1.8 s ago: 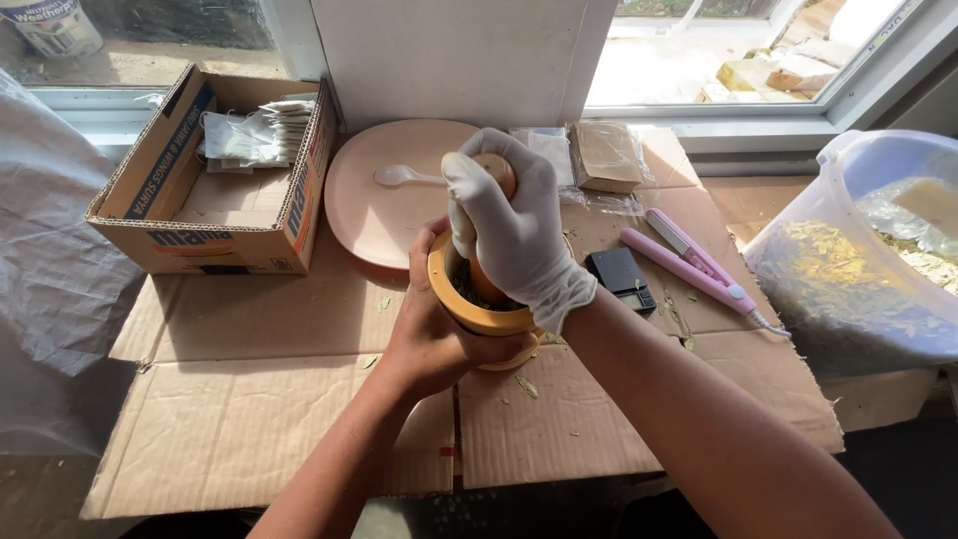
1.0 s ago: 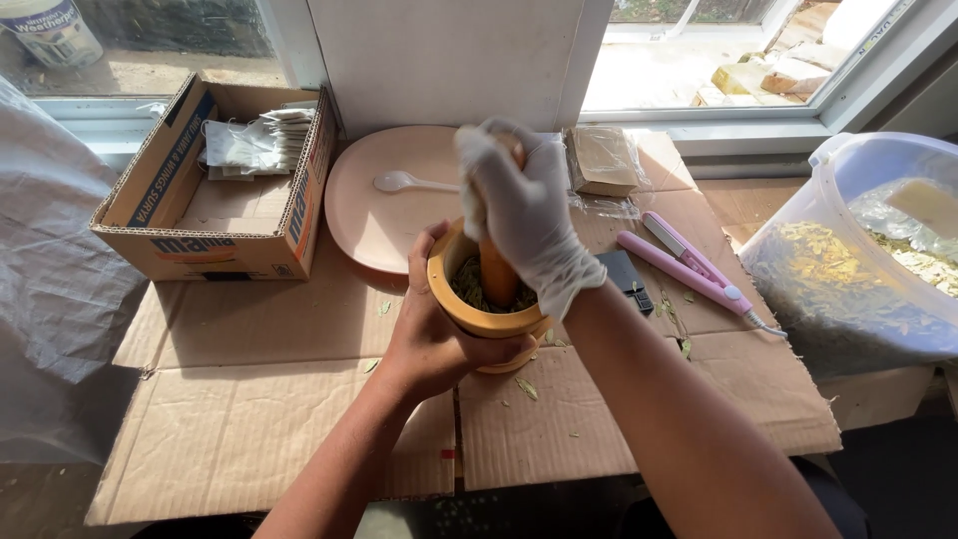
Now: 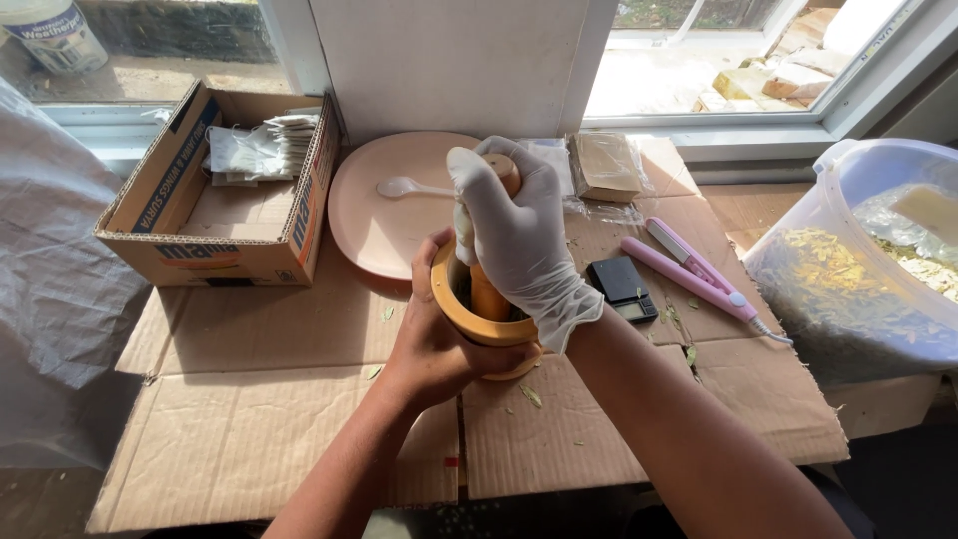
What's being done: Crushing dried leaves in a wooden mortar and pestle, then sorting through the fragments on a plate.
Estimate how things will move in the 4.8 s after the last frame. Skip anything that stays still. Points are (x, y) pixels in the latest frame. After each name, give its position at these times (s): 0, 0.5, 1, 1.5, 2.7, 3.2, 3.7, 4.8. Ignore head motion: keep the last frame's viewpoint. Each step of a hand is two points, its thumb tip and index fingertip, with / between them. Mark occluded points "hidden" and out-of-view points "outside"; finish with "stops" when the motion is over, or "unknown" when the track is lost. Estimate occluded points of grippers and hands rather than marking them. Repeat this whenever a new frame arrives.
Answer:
wooden mortar: (491, 314) (488, 321) (496, 303) (510, 301) (497, 303) stops
wooden pestle: (493, 252) (473, 250) (495, 237) (438, 234) (514, 212) (488, 236) (530, 232) (513, 256)
right hand: (456, 156)/(476, 206) (418, 209)/(435, 239) (489, 133)/(481, 174) (373, 203)/(400, 231) (562, 98)/(537, 140) (442, 134)/(455, 183) (506, 171)/(511, 211) (473, 175)/(484, 230)

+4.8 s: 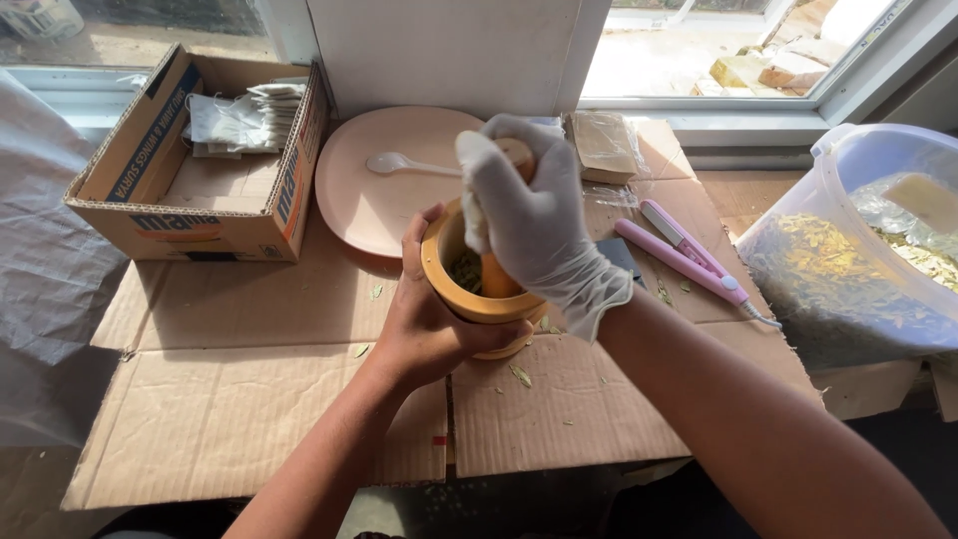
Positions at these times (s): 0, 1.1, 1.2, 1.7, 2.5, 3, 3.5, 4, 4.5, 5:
wooden pestle: (504, 232) (521, 202) (507, 220) (496, 223) (504, 196) (491, 204) (472, 220) (483, 221) (491, 194) (539, 180)
right hand: (463, 145)/(474, 203) (486, 149)/(492, 186) (484, 169)/(489, 199) (464, 172)/(472, 204) (472, 72)/(487, 137) (437, 156)/(464, 194) (417, 135)/(436, 179) (446, 148)/(456, 183) (462, 107)/(476, 153) (629, 16)/(586, 85)

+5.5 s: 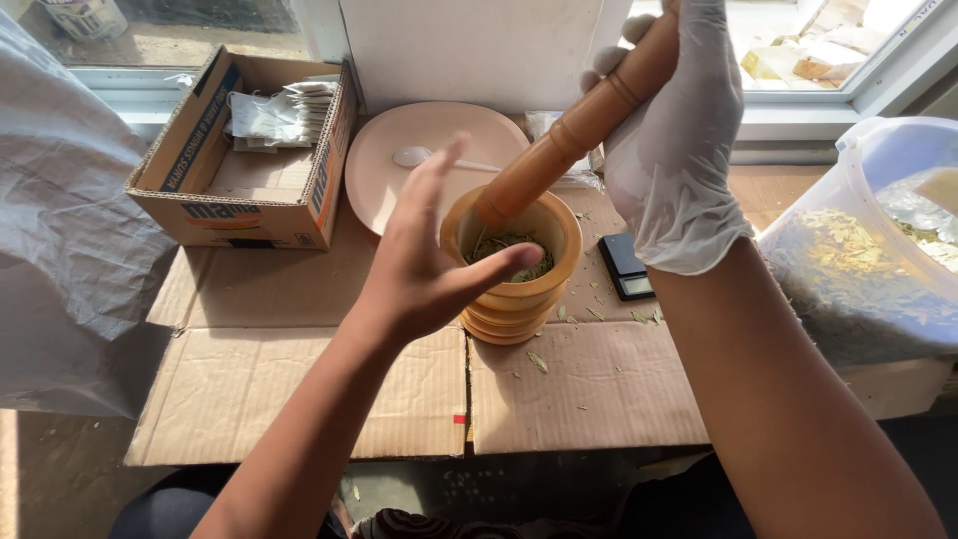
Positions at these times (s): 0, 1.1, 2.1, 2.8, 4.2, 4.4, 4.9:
wooden mortar: (510, 265) (510, 265) (510, 265) (468, 259) (244, 291) stops
wooden pestle: (576, 132) (228, 243) (202, 352) stops
left hand: (529, 257)/(460, 140) (240, 256)/(251, 237) (323, 263)/(331, 203) (434, 224)/(435, 180) (219, 327)/(242, 289) (153, 314)/(179, 236) (447, 238)/(457, 189)
right hand: outside/(671, 8) (297, 277)/(281, 227) (322, 256)/(309, 199) (495, 199)/(485, 173) (287, 220)/(269, 200) (330, 210)/(317, 173) (464, 215)/(464, 171)

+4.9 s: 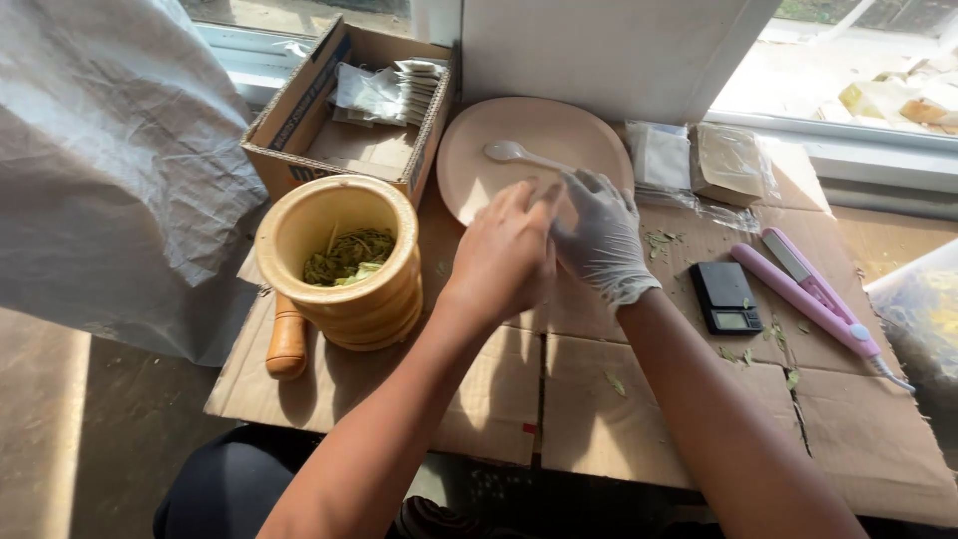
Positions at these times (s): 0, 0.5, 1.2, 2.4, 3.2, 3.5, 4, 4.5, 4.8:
pink plate: (534, 169) (540, 191) (562, 287) (561, 310) stops
white plastic spoon: (528, 157) (528, 157) (528, 157) (581, 257) (556, 344) (558, 339) (549, 274) (552, 243) (557, 254)
left hand: (542, 238)/(559, 189) (557, 255)/(553, 237) (562, 302)/(540, 248) (520, 295)/(527, 246) (517, 299)/(538, 269) (524, 309)/(539, 285) (517, 286)/(518, 285) (514, 257)/(514, 257) (517, 259)/(516, 263)
right hand: (551, 216)/(558, 171) (558, 254)/(564, 223) (583, 307)/(595, 249) (604, 273)/(601, 255) (586, 332)/(561, 319) (584, 337)/(573, 326) (562, 394)/(527, 369) (537, 387)/(516, 316) (580, 274)/(581, 224)

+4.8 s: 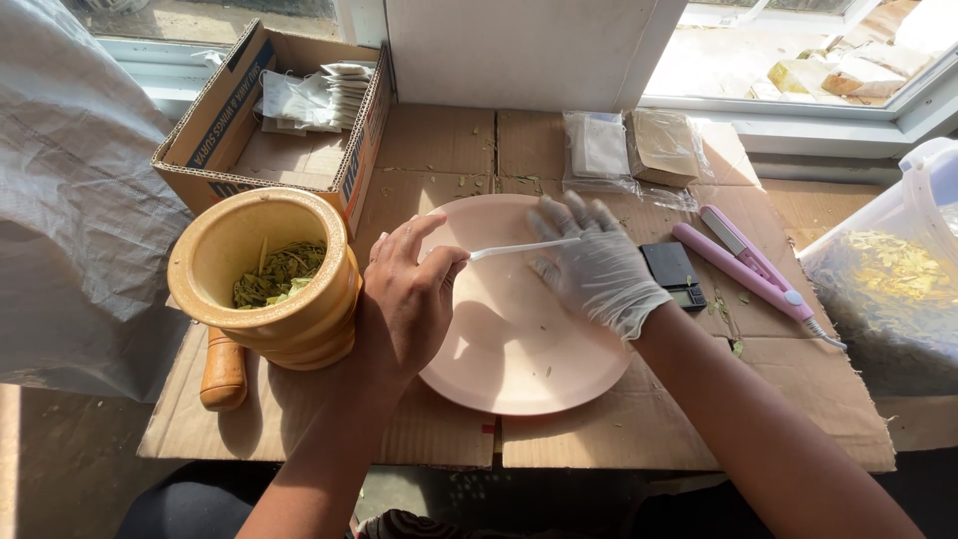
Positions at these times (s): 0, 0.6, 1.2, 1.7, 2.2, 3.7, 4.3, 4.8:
white plastic spoon: (506, 250) (512, 258) (500, 248) (497, 252) (488, 264) (495, 270) (477, 277) (477, 277)
left hand: (463, 259)/(463, 264) (469, 263)/(467, 265) (459, 259)/(460, 265) (454, 262)/(455, 266) (440, 260)/(448, 261) (464, 280)/(468, 277) (490, 278)/(497, 227) (363, 221)/(361, 149)
right hand: (531, 268)/(528, 218) (526, 289)/(535, 234) (508, 307)/(504, 243) (553, 375)/(531, 299) (506, 325)/(497, 260) (538, 274)/(523, 270) (535, 249)/(515, 225) (364, 192)/(329, 162)

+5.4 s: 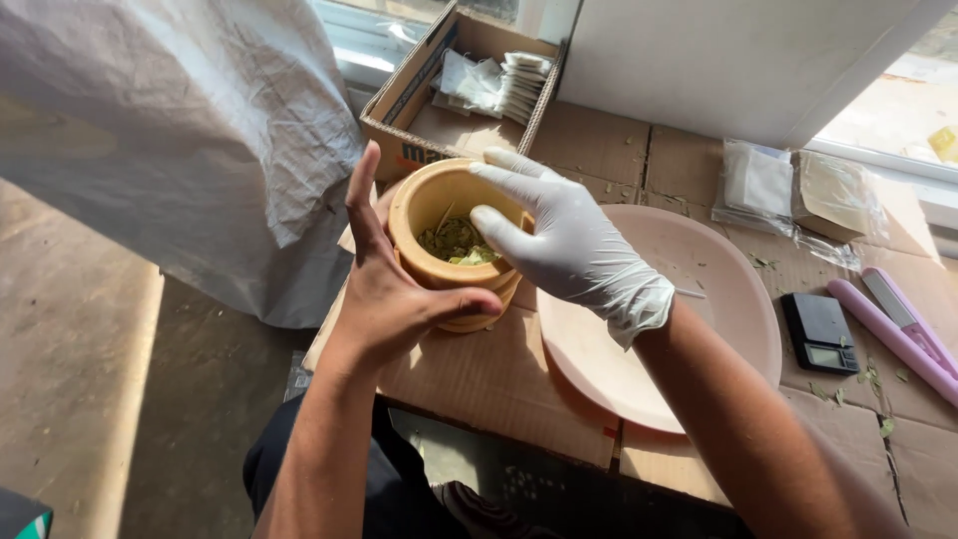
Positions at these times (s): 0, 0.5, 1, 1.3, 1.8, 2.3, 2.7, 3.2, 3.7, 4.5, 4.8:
wooden mortar: (455, 240) (513, 245) (525, 244) (524, 242) (528, 242) (526, 237) (523, 232) (522, 232) (523, 232) (524, 234) (516, 235)
clump of crushed dried leaves: (457, 243) (457, 243) hidden hidden hidden (519, 254) (521, 234) (532, 223) (532, 220) (701, 193) (675, 295)
left hand: (493, 302)/(367, 146) (572, 314)/(482, 176) (570, 328)/(506, 183) (571, 326)/(502, 182) (573, 327)/(504, 182) (577, 314)/(497, 173) (576, 296)/(483, 149) (571, 289)/(472, 148) (573, 290)/(470, 147) (580, 293)/(479, 154) (580, 297)/(479, 153)
right hand: (482, 216)/(465, 166) (536, 277)/(522, 263) (530, 275)/(503, 255) (531, 273)/(505, 250) (537, 273)/(509, 247) (552, 276)/(522, 247) (557, 251)/(520, 247) (568, 219)/(495, 207) (556, 219)/(498, 200) (689, 213)/(643, 178) (671, 305)/(635, 298)

